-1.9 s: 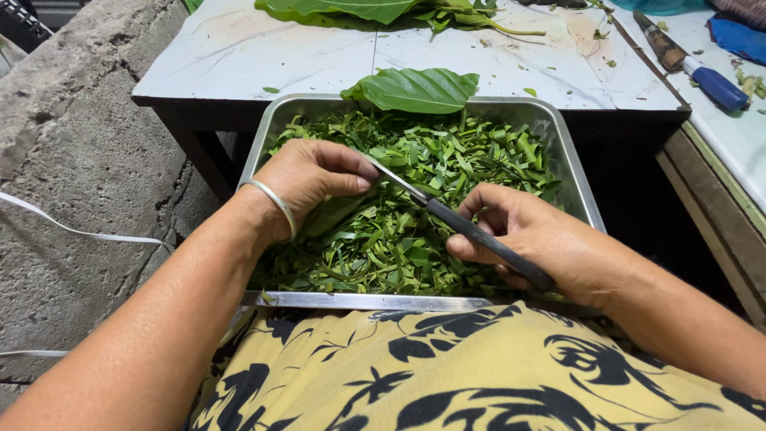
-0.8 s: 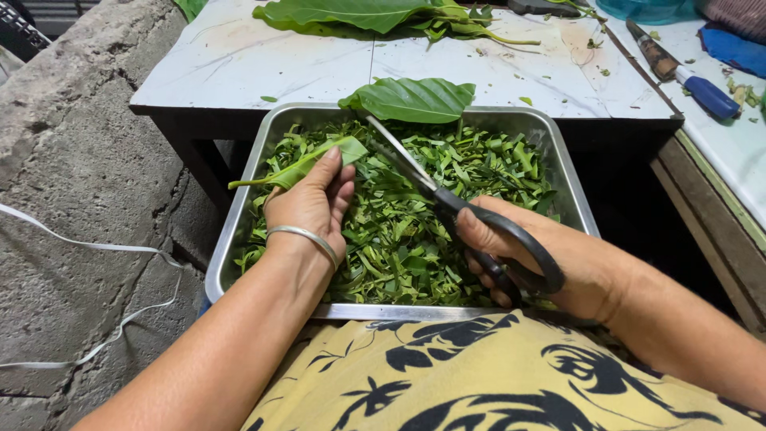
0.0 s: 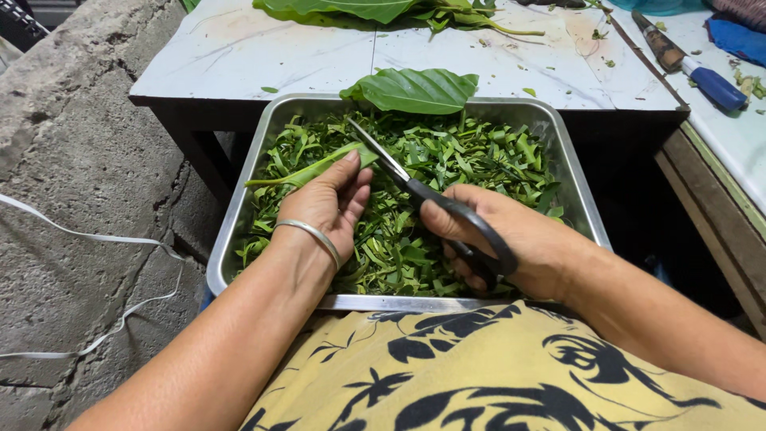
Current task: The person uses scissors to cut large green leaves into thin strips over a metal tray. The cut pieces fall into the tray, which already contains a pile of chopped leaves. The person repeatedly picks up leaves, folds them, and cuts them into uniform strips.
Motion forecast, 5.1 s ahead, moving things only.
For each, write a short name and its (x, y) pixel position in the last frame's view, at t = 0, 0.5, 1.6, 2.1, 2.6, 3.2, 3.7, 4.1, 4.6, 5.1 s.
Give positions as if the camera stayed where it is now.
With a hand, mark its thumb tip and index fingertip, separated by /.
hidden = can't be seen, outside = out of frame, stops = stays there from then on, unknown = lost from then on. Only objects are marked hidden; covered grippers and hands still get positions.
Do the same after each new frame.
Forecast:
folded green leaf with long stem: (321, 168) (310, 148) (305, 148) (330, 153) (331, 144) (348, 148) (344, 149) (344, 147) (339, 143) (348, 147)
left hand: (351, 157)/(354, 158) (341, 136)/(340, 140) (342, 137)/(342, 138) (312, 138)/(315, 149) (318, 141)/(309, 138) (339, 146)/(329, 142) (333, 146)/(323, 141) (334, 142)/(326, 138) (328, 139)/(318, 135) (343, 139)/(334, 134)
right hand: (426, 206)/(438, 230) (433, 204)/(445, 239) (429, 204)/(438, 238) (422, 222)/(436, 231) (445, 197)/(453, 239) (429, 200)/(443, 239) (427, 218)/(440, 232) (431, 200)/(442, 239) (423, 214)/(436, 229) (427, 201)/(441, 238)

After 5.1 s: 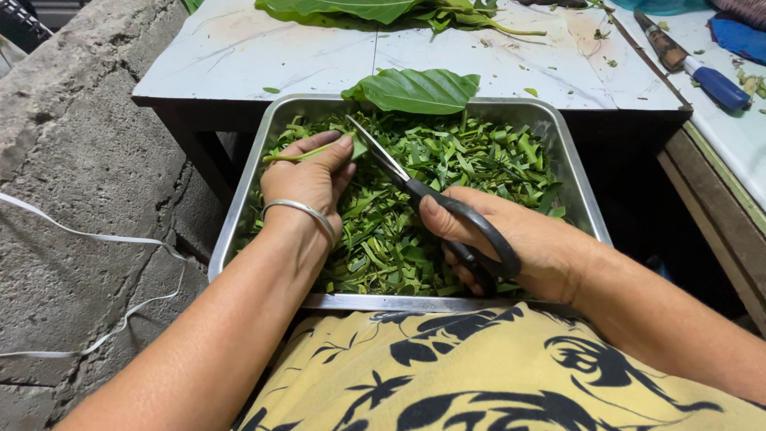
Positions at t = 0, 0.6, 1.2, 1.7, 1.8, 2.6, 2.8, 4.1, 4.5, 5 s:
folded green leaf with long stem: (349, 147) (349, 153) (351, 151) (345, 147) (338, 139) (352, 151) (336, 141) (344, 139) (358, 144) (351, 129)
left hand: (344, 139)/(336, 134) (340, 151)/(332, 144) (348, 139)/(339, 136) (333, 144)/(333, 137) (327, 137)/(322, 131) (347, 153)/(343, 140) (328, 141)/(320, 131) (332, 134)/(325, 125) (358, 144)/(352, 136) (339, 131)/(335, 120)
right hand: (429, 201)/(443, 238) (410, 209)/(426, 230) (415, 212)/(428, 231) (419, 217)/(433, 230) (427, 207)/(437, 238) (418, 219)/(432, 230) (431, 198)/(442, 235) (431, 199)/(446, 245) (427, 197)/(435, 234) (442, 192)/(455, 237)

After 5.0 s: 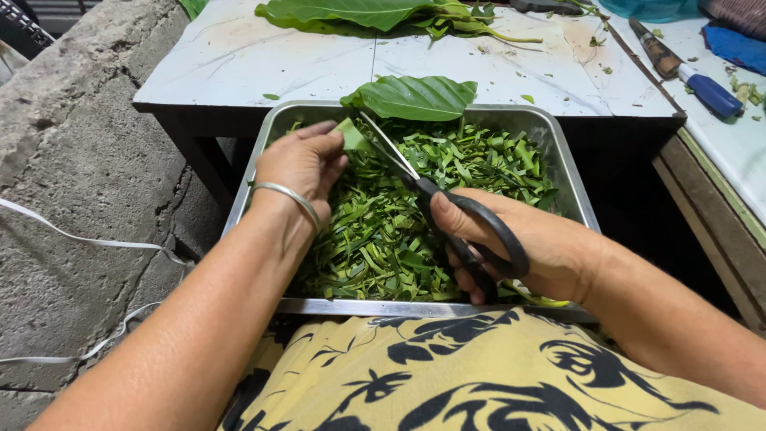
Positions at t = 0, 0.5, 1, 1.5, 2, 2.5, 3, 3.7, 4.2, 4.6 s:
black-handled scissors: (427, 190) (422, 189) (423, 187) (429, 190) (459, 193) (474, 186) (477, 191) (474, 194) (482, 196) (473, 196)
folded green leaf with long stem: (351, 134) (364, 140) (371, 150) (360, 134) (397, 147) (417, 134) (391, 120) (409, 137) (396, 129) (408, 145)
left hand: (338, 136)/(335, 126) (359, 141)/(358, 133) (360, 152)/(363, 142) (350, 135)/(345, 131) (387, 145)/(386, 142) (409, 135)/(406, 135) (384, 126)/(384, 131) (405, 137)/(405, 148) (385, 138)/(391, 139) (402, 145)/(404, 149)
right hand: (440, 196)/(453, 241) (434, 196)/(442, 237) (430, 205)/(442, 231) (445, 196)/(456, 243) (459, 215)/(475, 237) (498, 194)/(502, 252) (497, 201)/(503, 246) (492, 220)/(494, 244) (501, 217)/(506, 245) (479, 217)/(490, 243)

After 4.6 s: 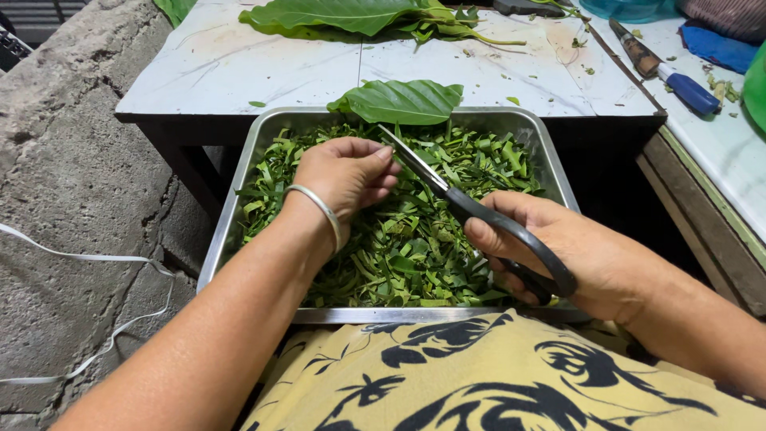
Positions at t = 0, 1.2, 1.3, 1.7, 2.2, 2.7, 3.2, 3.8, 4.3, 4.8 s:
black-handled scissors: (458, 199) (460, 195) (458, 195) (454, 199) (460, 198) (461, 203) (468, 211) stops
folded green leaf with long stem: (394, 150) (383, 136) hidden hidden hidden hidden hidden hidden hidden hidden
broad veined green leaf: (402, 102) (402, 102) (402, 102) (402, 102) (402, 102) (402, 102) (411, 111) (440, 157) (441, 160) (433, 167)
left hand: (388, 149)/(391, 154) (378, 137)/(374, 136) (387, 139)/(382, 138) (384, 144)/(377, 141) (383, 140)/(377, 140) (391, 155)/(383, 151) (379, 129)/(390, 124) (426, 158)/(421, 151) (422, 174)/(424, 153) (415, 177)/(411, 176)
right hand: (464, 220)/(477, 245) (489, 202)/(508, 268) (479, 199)/(500, 263) (466, 202)/(484, 255) (493, 204)/(499, 261) (469, 222)/(479, 245) (491, 222)/(479, 182) (460, 166)/(464, 161) (459, 159)/(457, 154) (453, 179)/(454, 175)

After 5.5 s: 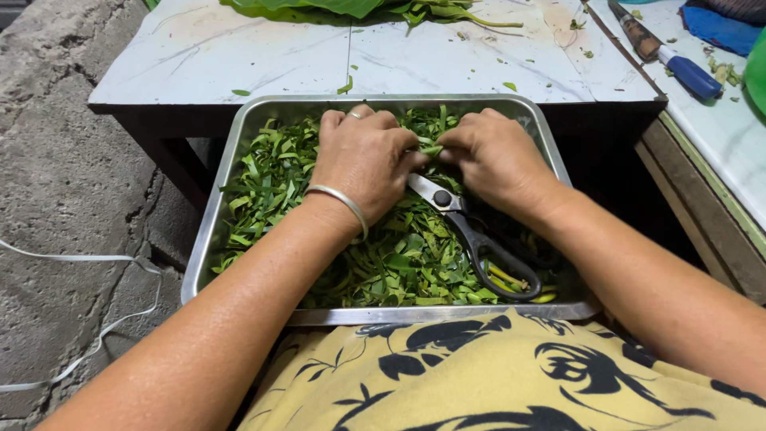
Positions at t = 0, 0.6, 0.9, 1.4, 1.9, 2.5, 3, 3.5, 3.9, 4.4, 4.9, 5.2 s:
black-handled scissors: (458, 212) (458, 212) (458, 212) (458, 212) (458, 212) (458, 212) (459, 213) (468, 209) (457, 148) (473, 171) (471, 186) (486, 184)
broad veined green leaf: (431, 152) (436, 137) (416, 138) (421, 132) (422, 160) (421, 171) (366, 202) (353, 201) (348, 207) (345, 206) stops
left hand: (417, 159)/(410, 151) (439, 156)/(420, 141) (404, 146)/(399, 153) (406, 144)/(398, 141) (431, 125)/(441, 135) (447, 143)/(442, 142) (397, 153)/(411, 139) (382, 152)/(390, 139) (382, 153)/(389, 136) (382, 149)/(389, 131) (386, 159)/(397, 141) (384, 161)/(399, 143)
right hand: (442, 155)/(439, 147) (443, 145)/(442, 133) (465, 229)/(480, 196) (471, 149)/(487, 124) (455, 112)/(445, 119) (464, 125)/(451, 144) (484, 258)/(480, 197) (484, 223)/(468, 184) (477, 164)/(479, 179) (498, 184)/(492, 202) (500, 202)/(489, 229) (500, 212)/(495, 222)

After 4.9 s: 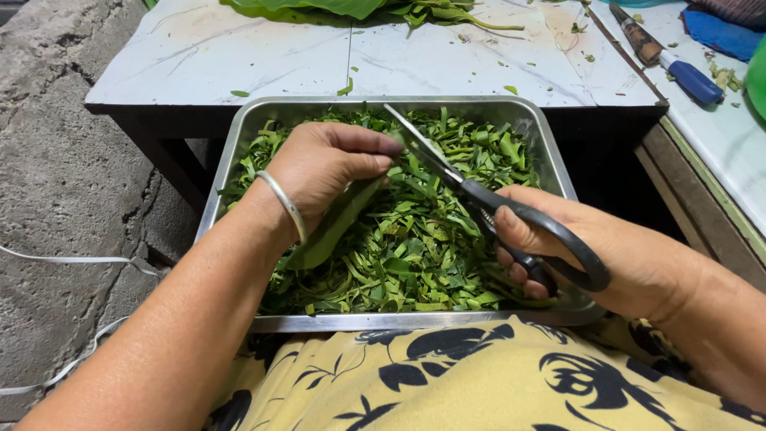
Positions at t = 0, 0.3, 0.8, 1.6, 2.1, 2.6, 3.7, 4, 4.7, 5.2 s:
black-handled scissors: (475, 194) (489, 192) (476, 202) (476, 212) (484, 206) (470, 220) (462, 220) (468, 218) (466, 217) (457, 216)
left hand: (386, 164)/(397, 146) (383, 167)/(398, 148) (380, 170)/(398, 152) (379, 164)/(393, 149) (379, 166)/(392, 153) (378, 164)/(372, 153) (379, 160)/(382, 172) (372, 154)/(376, 164) (371, 163)/(371, 178) (377, 157)/(378, 170)
right hand: (503, 209)/(491, 236) (502, 219)/(496, 229) (490, 229)/(488, 233) (497, 229)/(496, 244) (496, 226)/(502, 243) (489, 246)/(484, 238) (475, 251)/(476, 240) (479, 251)/(479, 244) (478, 251)/(477, 239) (473, 246)/(472, 238)

